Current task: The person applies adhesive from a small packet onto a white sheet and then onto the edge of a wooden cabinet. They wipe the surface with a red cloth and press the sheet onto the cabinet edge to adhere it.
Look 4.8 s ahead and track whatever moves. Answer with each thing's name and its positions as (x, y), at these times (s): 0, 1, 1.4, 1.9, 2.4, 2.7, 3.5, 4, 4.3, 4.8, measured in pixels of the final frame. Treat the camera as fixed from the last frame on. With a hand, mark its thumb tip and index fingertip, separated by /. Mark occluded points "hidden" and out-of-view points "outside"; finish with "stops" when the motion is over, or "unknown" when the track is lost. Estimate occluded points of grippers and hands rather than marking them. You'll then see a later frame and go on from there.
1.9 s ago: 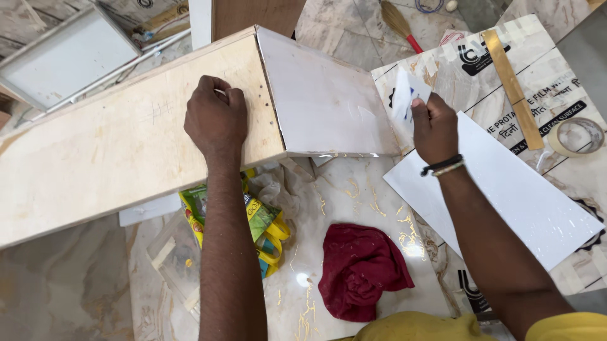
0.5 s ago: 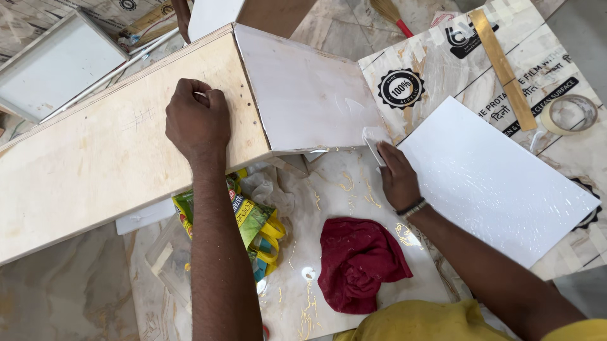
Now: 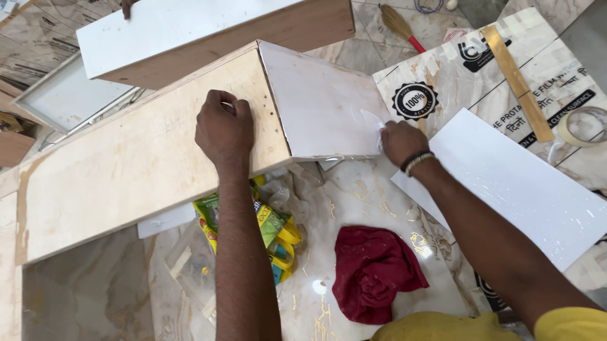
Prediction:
small white spreader card with blue print: (374, 127) (373, 131) (382, 152) (358, 147) (367, 89) (320, 143) (372, 112) (368, 83) (367, 69) (283, 53)
right hand: (382, 130)/(388, 134) (380, 134)/(375, 133) (390, 157)/(384, 150) (367, 151)/(364, 146) (369, 105)/(362, 100) (335, 157)/(318, 134) (387, 115)/(389, 102) (270, 40)/(279, 42) (362, 55)/(371, 53) (283, 30)/(292, 31)

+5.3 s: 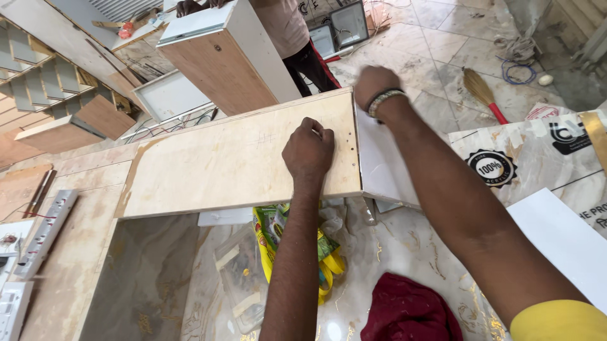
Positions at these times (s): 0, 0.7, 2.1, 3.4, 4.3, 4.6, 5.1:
small white spreader card with blue print: (378, 93) (391, 85) (470, 137) (401, 107) (468, 148) (446, 158) (423, 184)
right hand: (363, 84)/(366, 84) (400, 98)/(399, 91) (474, 132)/(474, 132) (414, 101)/(418, 106) (472, 139)/(476, 142) (448, 151)/(453, 154) (431, 202)/(428, 186)

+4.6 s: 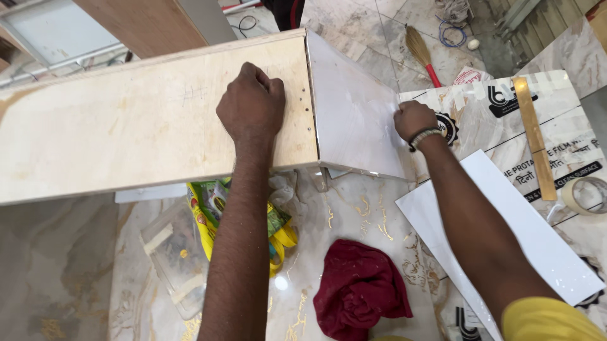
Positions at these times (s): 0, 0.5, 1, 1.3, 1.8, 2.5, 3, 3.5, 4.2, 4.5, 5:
small white spreader card with blue print: (395, 121) (377, 150) (516, 251) (546, 216) (577, 252) (590, 298) outside (459, 259) outside (453, 247) outside
white rectangular laminate sheet: (498, 241) (498, 241) (498, 241) (498, 241) (498, 241) (489, 261) (457, 305) (471, 321) (464, 312) (464, 310) (465, 317)
left hand: (271, 83)/(262, 86) (271, 83)/(262, 86) (315, 170)/(315, 165) (449, 313)/(449, 299) (479, 340)/(475, 333) outside/(461, 336) outside outside outside outside outside
right hand: (398, 114)/(401, 118) (384, 169)/(381, 153) (537, 255)/(520, 236) (569, 217)/(547, 202) (599, 247)/(580, 239) (597, 289)/(584, 285) outside (476, 270)/(462, 256) outside (475, 260)/(457, 249) outside

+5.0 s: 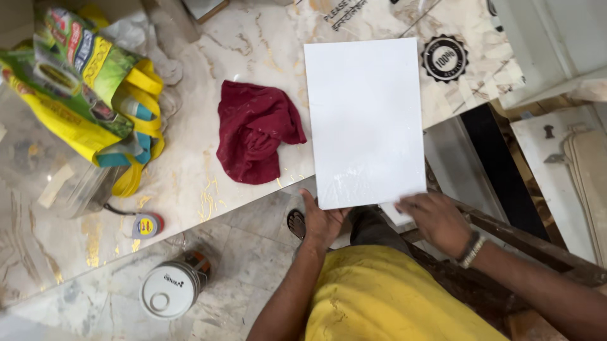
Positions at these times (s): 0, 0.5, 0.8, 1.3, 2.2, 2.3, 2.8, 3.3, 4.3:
small white spreader card with blue print: (398, 211) (389, 59) (395, 170) (395, 87) (351, 135) (340, 169) (362, 120) (409, 156) (418, 152)
white rectangular laminate sheet: (366, 123) (365, 121) (365, 116) (366, 118) (370, 126) (370, 126) (367, 129) (369, 120) (297, 117)
left hand: (300, 189)/(338, 177) (324, 198)/(355, 192) (316, 190)/(345, 176) (282, 203)/(310, 183) (291, 206)/(350, 194) (289, 206)/(348, 195) (290, 210)/(341, 200) (301, 193)/(316, 175) (181, 100)/(199, 114)
right hand: (415, 218)/(396, 203) (410, 69)/(394, 59) (418, 177)/(403, 172) (402, 102)/(390, 87) (366, 149)/(355, 137) (357, 184)/(344, 171) (379, 135)/(366, 122) (420, 165)/(408, 154) (432, 173)/(426, 151)

